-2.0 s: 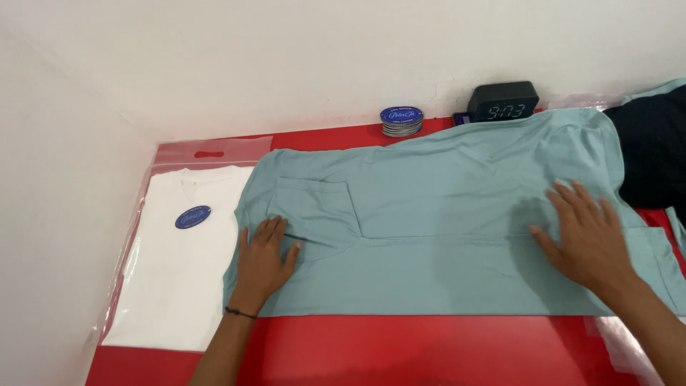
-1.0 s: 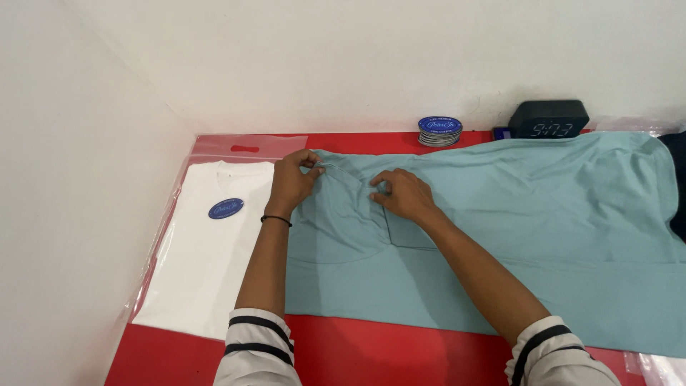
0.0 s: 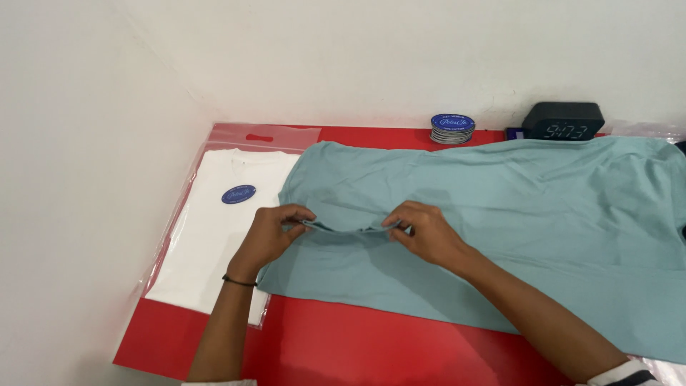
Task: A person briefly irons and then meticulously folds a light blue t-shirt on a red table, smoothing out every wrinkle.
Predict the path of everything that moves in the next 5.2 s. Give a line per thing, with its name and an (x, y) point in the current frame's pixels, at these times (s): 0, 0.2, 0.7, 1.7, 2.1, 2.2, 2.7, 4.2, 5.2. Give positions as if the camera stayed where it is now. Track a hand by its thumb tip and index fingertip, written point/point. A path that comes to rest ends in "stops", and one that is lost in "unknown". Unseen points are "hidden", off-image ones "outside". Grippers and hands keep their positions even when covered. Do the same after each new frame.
left hand: (304, 227)/(314, 215) (296, 258)/(307, 249) (294, 289)/(303, 283) (347, 257)/(338, 223) (350, 262)/(336, 223) (349, 262)/(336, 223) stops
right hand: (392, 232)/(386, 225) (384, 263)/(382, 263) (373, 291)/(368, 294) (438, 290)/(437, 243) (580, 295)/(590, 247) (614, 293)/(631, 249) (672, 217)/(681, 219) (607, 219)/(623, 202) (637, 168)/(645, 175)

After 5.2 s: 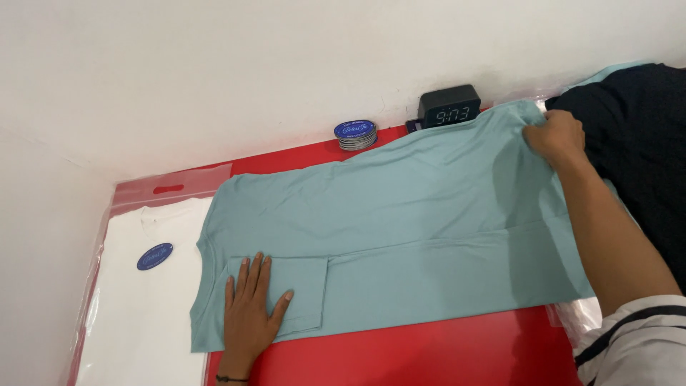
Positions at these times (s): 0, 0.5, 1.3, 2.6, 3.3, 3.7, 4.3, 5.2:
light blue t-shirt: (399, 232) (397, 231) (397, 231) (398, 232) (398, 232) (400, 234) (403, 244) (413, 250)
left hand: (288, 294)/(266, 258) (287, 295)/(265, 259) (287, 294)/(266, 258) (287, 294)/(267, 257) (286, 294)/(266, 255) (286, 295)/(267, 257) (284, 278)/(269, 258) (251, 185)/(240, 184)
right hand: (528, 132)/(537, 136) (515, 114)/(540, 111) (527, 107)/(550, 97) (559, 175)/(592, 155) (569, 235)/(607, 226) (585, 241)/(615, 216) (557, 255)/(573, 252) (484, 226)/(494, 213)

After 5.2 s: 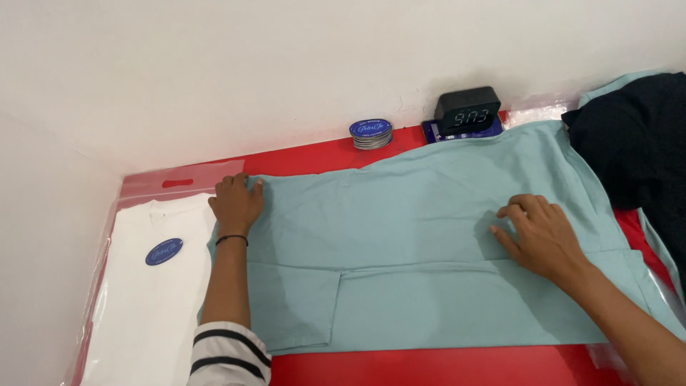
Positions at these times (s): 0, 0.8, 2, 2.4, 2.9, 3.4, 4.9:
light blue t-shirt: (418, 251) (422, 249) (420, 249) (418, 251) (415, 253) (418, 252) (425, 271)
left hand: (257, 181)/(246, 180) (296, 237)/(290, 232) (250, 151)/(250, 139) (272, 149)/(273, 134) (256, 105)/(241, 134) (213, 105)/(211, 120) (223, 228)/(223, 235)
right hand: (494, 230)/(504, 216) (429, 196)/(429, 183) (366, 206)/(361, 181) (418, 170)/(421, 165) (535, 135)/(529, 118) (580, 142)/(578, 136) (608, 228)/(593, 213)

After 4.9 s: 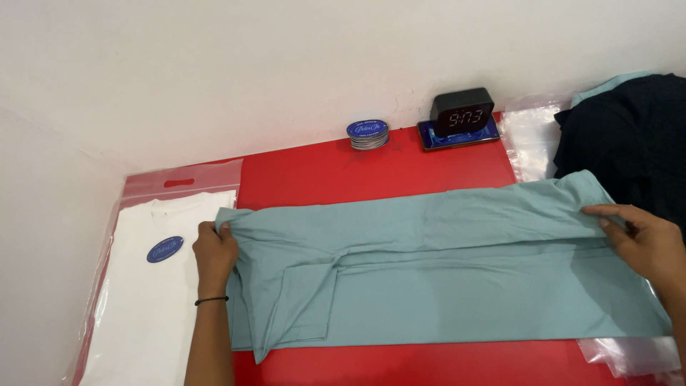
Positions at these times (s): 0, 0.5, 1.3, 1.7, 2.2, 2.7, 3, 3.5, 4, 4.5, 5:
left hand: (225, 225)/(224, 232) (227, 233)/(217, 235) (283, 227)/(263, 203) (282, 228)/(262, 204) (281, 229)/(259, 205) (274, 229)/(247, 213) (276, 227)/(243, 209) (270, 225)/(239, 212) (259, 227)/(227, 206) (272, 233)/(256, 212) (326, 279)/(324, 262)
right hand: (604, 224)/(590, 210) (606, 235)/(587, 215) (503, 214)/(507, 176) (561, 190)/(567, 172) (563, 184)/(563, 177) (568, 171)/(571, 170) (564, 174)/(568, 171) (448, 219)/(447, 192) (507, 215)/(516, 175) (497, 219)/(506, 180) (387, 259)/(381, 246)

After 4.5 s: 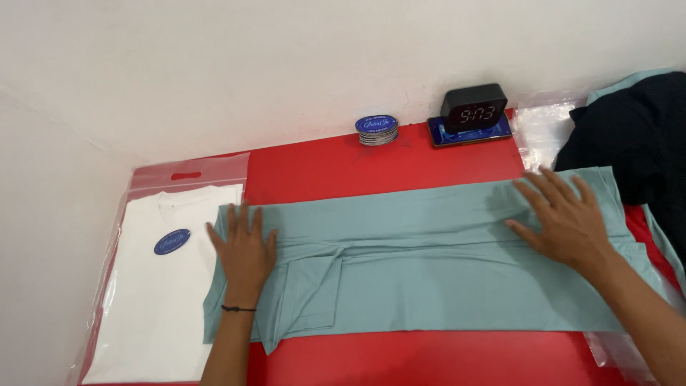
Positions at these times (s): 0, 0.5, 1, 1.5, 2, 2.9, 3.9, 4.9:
left hand: (277, 230)/(262, 209) (331, 278)/(329, 261) (336, 274)/(334, 258) (302, 242)/(281, 215) (298, 254)/(263, 211) (294, 252)/(262, 211) (268, 242)/(252, 218) (274, 300)/(277, 283)
right hand: (507, 222)/(517, 181) (393, 259)/(388, 246) (394, 258)/(387, 251) (402, 244)/(393, 210) (524, 213)/(524, 174) (533, 222)/(545, 175) (362, 252)/(349, 219) (325, 307)/(324, 301)

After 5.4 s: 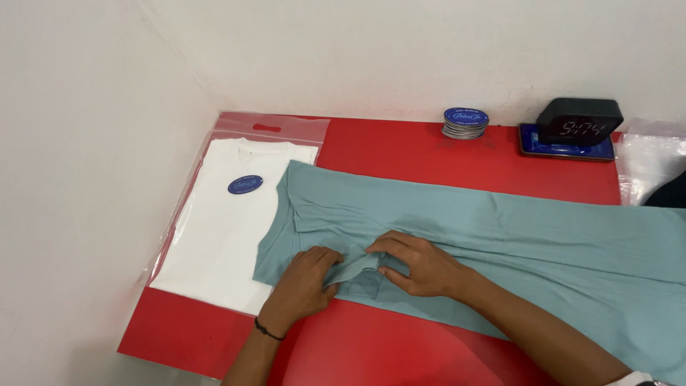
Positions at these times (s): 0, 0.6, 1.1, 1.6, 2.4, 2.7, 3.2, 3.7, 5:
left hand: (336, 287)/(342, 265) (309, 208)/(309, 204) (319, 186)/(314, 188) (322, 181)/(314, 184) (349, 203)/(346, 179) (331, 193)/(329, 175) (313, 172)/(312, 171) (345, 192)/(345, 182) (344, 205)/(341, 180)
right hand: (378, 271)/(366, 251) (389, 223)/(395, 224) (388, 201)/(398, 204) (389, 195)/(402, 201) (358, 219)/(367, 189) (358, 219)/(367, 188) (358, 219)/(367, 187) (358, 219)/(369, 187) (591, 268)/(633, 218)

